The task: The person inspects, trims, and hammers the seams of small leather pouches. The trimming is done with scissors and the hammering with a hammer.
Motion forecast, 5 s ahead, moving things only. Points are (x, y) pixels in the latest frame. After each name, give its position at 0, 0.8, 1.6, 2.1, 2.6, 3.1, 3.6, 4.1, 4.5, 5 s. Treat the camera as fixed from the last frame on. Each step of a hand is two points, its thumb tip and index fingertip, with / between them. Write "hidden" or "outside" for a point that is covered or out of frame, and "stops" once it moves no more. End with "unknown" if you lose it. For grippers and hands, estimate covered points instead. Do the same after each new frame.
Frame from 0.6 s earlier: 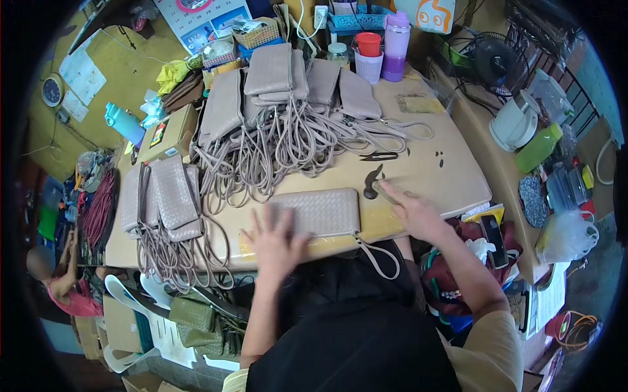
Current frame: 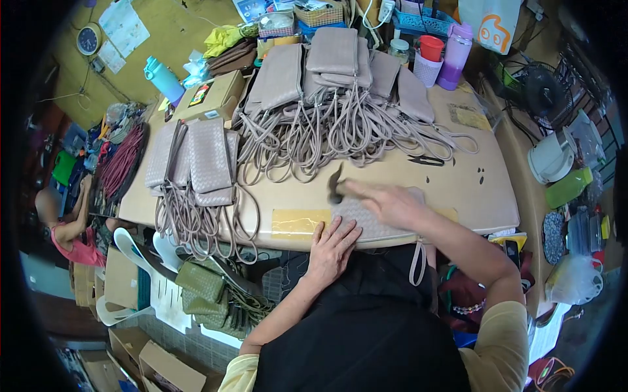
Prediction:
taupe woven leather pouch with wrist strap: (378, 216) (371, 217) (372, 217) (348, 213) (358, 236) (343, 212) (346, 213) (347, 228) (354, 227) (387, 213)
hammer with wooden handle: (355, 191) (379, 163) (459, 201) (454, 191) (359, 190) (410, 155) (416, 175) (407, 171) (423, 173) (423, 173)
left hand: (353, 246)/(360, 229) (336, 235)/(342, 221) (364, 247)/(385, 231) (324, 219)/(333, 212) (345, 246)/(354, 253) (350, 231)/(363, 235) (366, 253)/(377, 227) (303, 232)/(311, 222) (312, 228)/(309, 221) (342, 231)/(346, 231)
right hand: (366, 199)/(348, 180) (387, 181)/(378, 151) (457, 225)/(457, 195) (452, 212)/(456, 184) (366, 198)/(348, 176) (416, 176)/(408, 146) (420, 200)/(409, 172) (410, 185)/(397, 168) (389, 219)/(392, 210) (427, 164)/(433, 159)

